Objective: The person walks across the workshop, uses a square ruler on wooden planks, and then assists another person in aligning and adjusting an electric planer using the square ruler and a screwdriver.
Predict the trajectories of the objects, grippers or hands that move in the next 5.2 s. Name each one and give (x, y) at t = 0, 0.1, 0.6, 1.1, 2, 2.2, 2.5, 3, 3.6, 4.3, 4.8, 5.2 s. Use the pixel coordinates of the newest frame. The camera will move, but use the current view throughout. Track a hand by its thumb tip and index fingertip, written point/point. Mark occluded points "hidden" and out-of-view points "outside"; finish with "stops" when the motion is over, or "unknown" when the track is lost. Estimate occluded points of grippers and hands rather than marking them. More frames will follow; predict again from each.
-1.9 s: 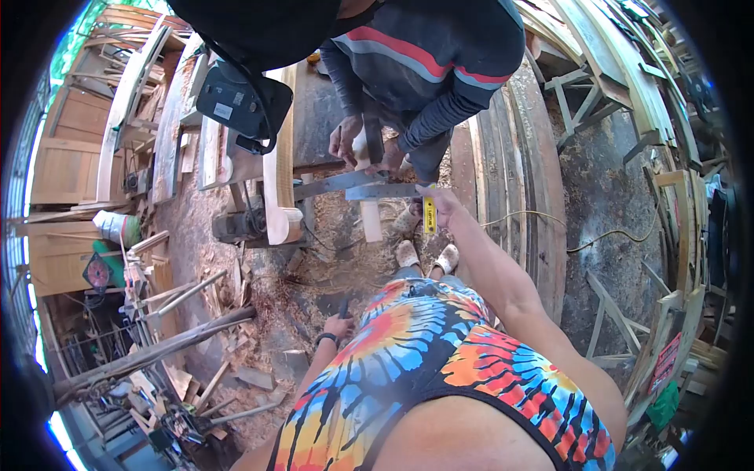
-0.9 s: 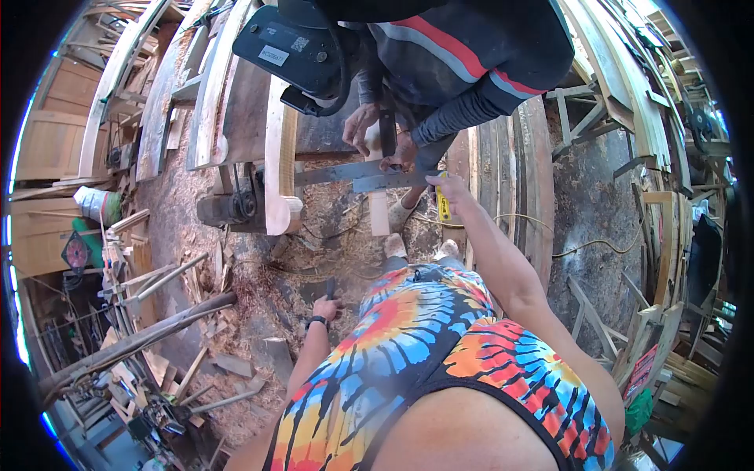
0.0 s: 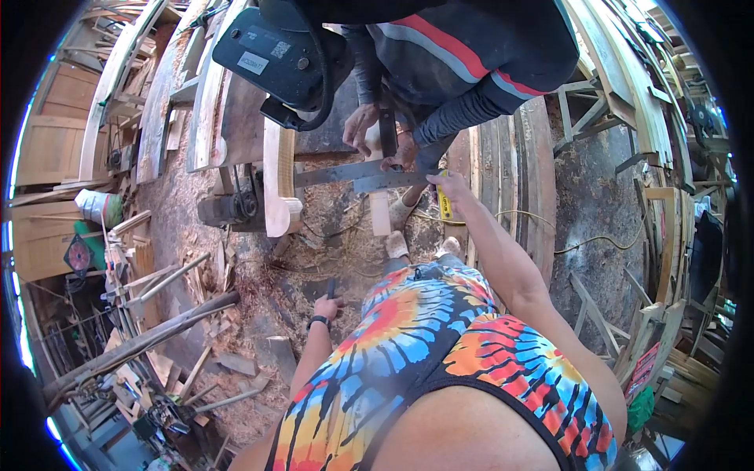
steel try square with yellow handle: (406, 179) (407, 179) (407, 179) (408, 179) (562, 269) (569, 309) (527, 347) (580, 311) (702, 249) (710, 235) (714, 209) (710, 173)
small black stick-shaped tool: (331, 288) (330, 288) (331, 291) (328, 291) (436, 261) (479, 222) (566, 191) (633, 211) (690, 204) (705, 213) (705, 187) (703, 150)
left hand: (341, 298)/(341, 297) (341, 298)/(341, 297) (343, 300)/(342, 299) (339, 300)/(339, 297) (424, 268)/(418, 267) (460, 233)/(454, 230) (547, 197)/(543, 194) (620, 216)/(615, 213) (682, 209)/(677, 205) (698, 216)/(695, 214) (702, 192)/(699, 191) (700, 157)/(699, 148)
right hand: (427, 177)/(434, 181) (427, 177)/(433, 181) (427, 177)/(432, 181) (428, 178)/(433, 181) (570, 275)/(565, 280) (569, 304)/(567, 307) (526, 346)/(524, 346) (581, 316)/(580, 322) (699, 250)/(697, 251) (712, 244)/(711, 240) (714, 214)/(714, 211) (713, 180)/(711, 176)

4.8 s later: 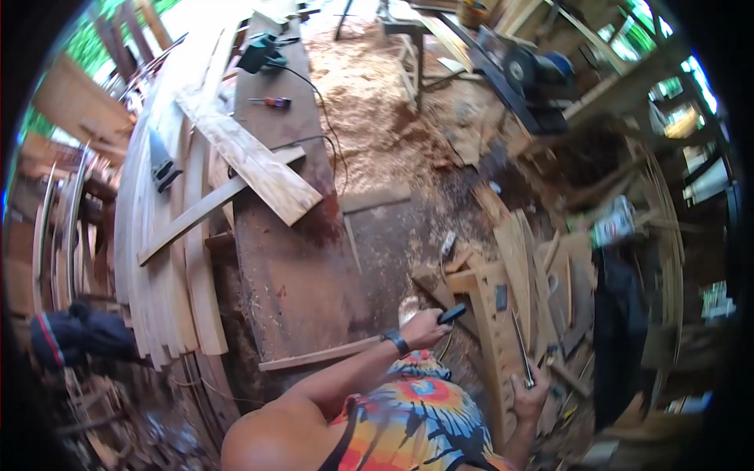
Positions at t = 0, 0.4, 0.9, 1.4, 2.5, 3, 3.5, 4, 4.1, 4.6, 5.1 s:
steel try square with yellow handle: (523, 353) (507, 239) (445, 119) (373, 47) (253, 9) (240, 4) (237, 21) (232, 56) (233, 58) (236, 60) (239, 61)
small black stick-shaped tool: (450, 314) (422, 215) (361, 151) (300, 122) hidden (269, 131) stops
left hand: (450, 327)/(439, 324) (431, 226)/(424, 199) (368, 152)/(362, 143) (307, 117)/(302, 121) (261, 69)/(254, 75) (268, 8)/(267, 11) (241, 24)/(237, 27) (228, 57)/(220, 63) stops
right hand: (514, 374)/(524, 356) (516, 259)/(516, 245) (453, 122)/(445, 116) (389, 43)/(383, 43) (278, 9)/(267, 13) (262, 1)/(248, 9) (237, 12)/(232, 15) (255, 24)/(250, 27) (251, 30)/(243, 32) (245, 51)/(241, 56) (247, 50)/(242, 55)

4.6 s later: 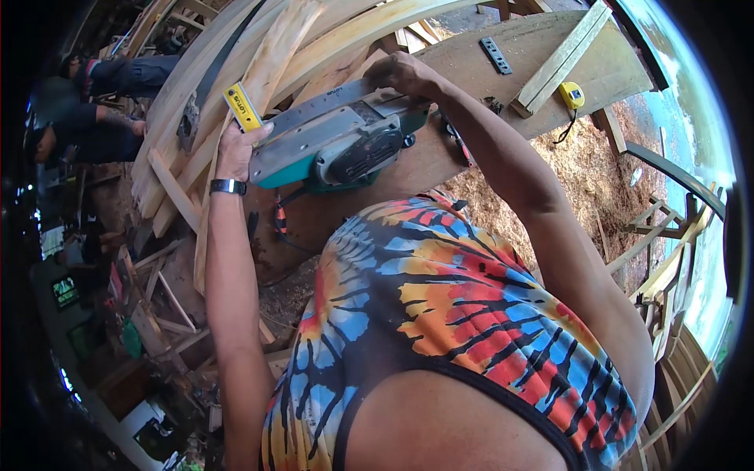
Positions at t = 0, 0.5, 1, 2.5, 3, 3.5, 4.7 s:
right hand: (375, 82)/(367, 77) (377, 85)/(371, 78) (428, 91)/(429, 84) (393, 145)/(378, 129) stops

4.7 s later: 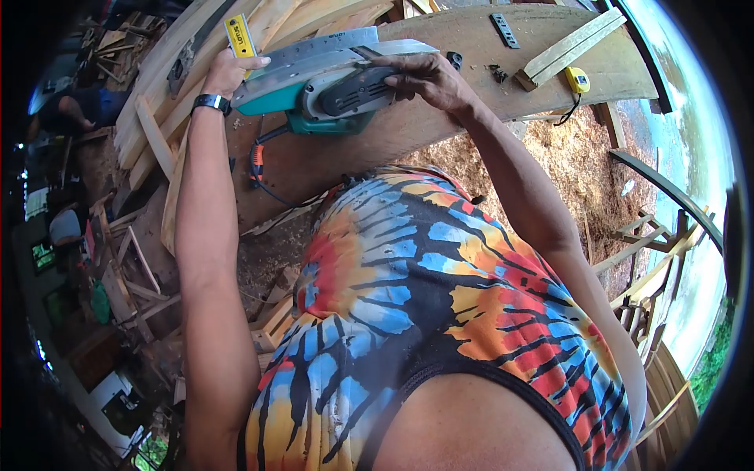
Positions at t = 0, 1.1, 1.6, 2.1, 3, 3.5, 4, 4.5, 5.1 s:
left hand: (265, 61)/(259, 52) (260, 69)/(252, 58) (261, 68)/(251, 58) (262, 66)/(255, 57) (263, 68)/(255, 57) (261, 70)/(254, 60) (258, 74)/(249, 63) stops

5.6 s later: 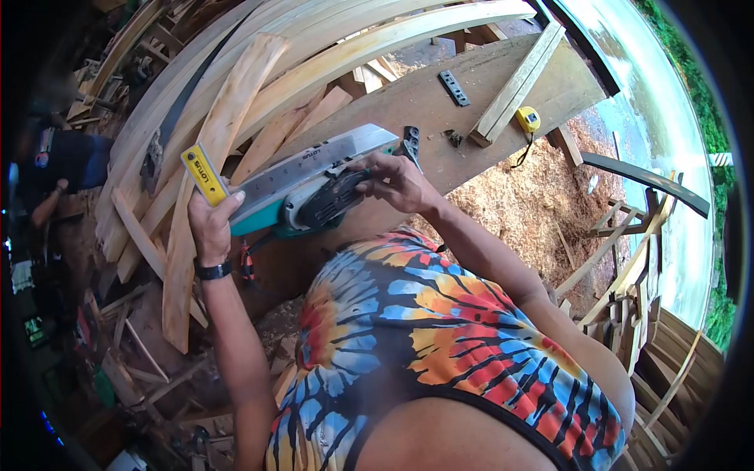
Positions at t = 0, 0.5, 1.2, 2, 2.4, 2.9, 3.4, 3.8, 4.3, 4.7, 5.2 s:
steel try square with yellow handle: (278, 175) (277, 179) (265, 151) (269, 158) (270, 156) (270, 156) (270, 156) (259, 149) (343, 199) (423, 213) (395, 192)
teal electric planer: (313, 194) (315, 194) (307, 190) (305, 191) (305, 193) (305, 194) (307, 194) (306, 184) (332, 174) (312, 177) (315, 195)
left hand: (236, 196)/(225, 181) (237, 197)/(225, 181) (227, 171)/(219, 162) (238, 172)/(231, 163) (238, 171)/(230, 161) (239, 172)/(232, 163) (239, 170)/(231, 162) (231, 168)/(223, 163) (322, 201)/(314, 178) (262, 160)/(267, 165) (270, 199)/(283, 193)
right hand: (366, 188)/(356, 172) (366, 188)/(353, 170) (363, 187)/(346, 169) (363, 187)/(346, 169) (362, 186)/(349, 167) (362, 183)/(350, 164) (362, 182)/(351, 164) (372, 184)/(367, 161) (373, 211)/(360, 178) (397, 215)/(402, 215) (373, 202)/(369, 191)

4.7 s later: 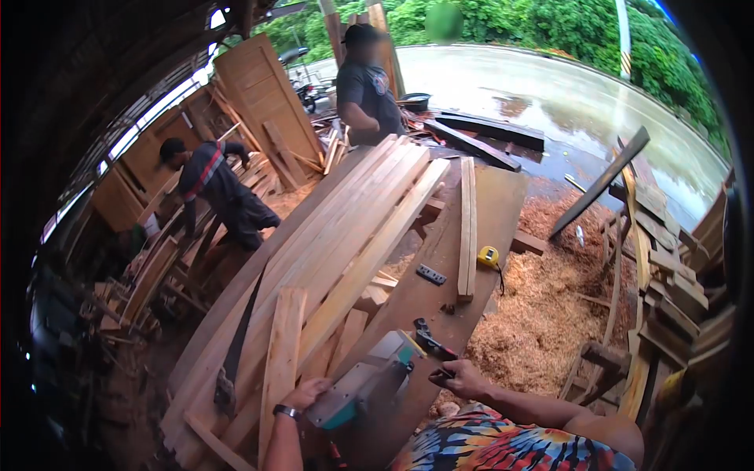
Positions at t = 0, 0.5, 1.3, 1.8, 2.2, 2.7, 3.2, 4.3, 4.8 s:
steel try square with yellow handle: (448, 370) (424, 368) (423, 354) (424, 357) (421, 358) (450, 334) (482, 353) (441, 397) (438, 393)
teal electric planer: (366, 383) (374, 392) (385, 400) (395, 400) (391, 401) (384, 403) stops
left hand: (326, 382)/(331, 384) (344, 405)/(351, 399) (374, 417)/(347, 406) (367, 376)/(336, 377) (367, 371)/(345, 376) (361, 369)/(349, 377) stops
right hand: (432, 380)/(436, 379) (413, 380)/(408, 375) (416, 373)/(413, 378) (421, 373)/(418, 375) (418, 372)/(414, 375) (439, 344)/(432, 356) (449, 354)/(443, 352) (416, 385)/(421, 373) (414, 384)/(419, 371)

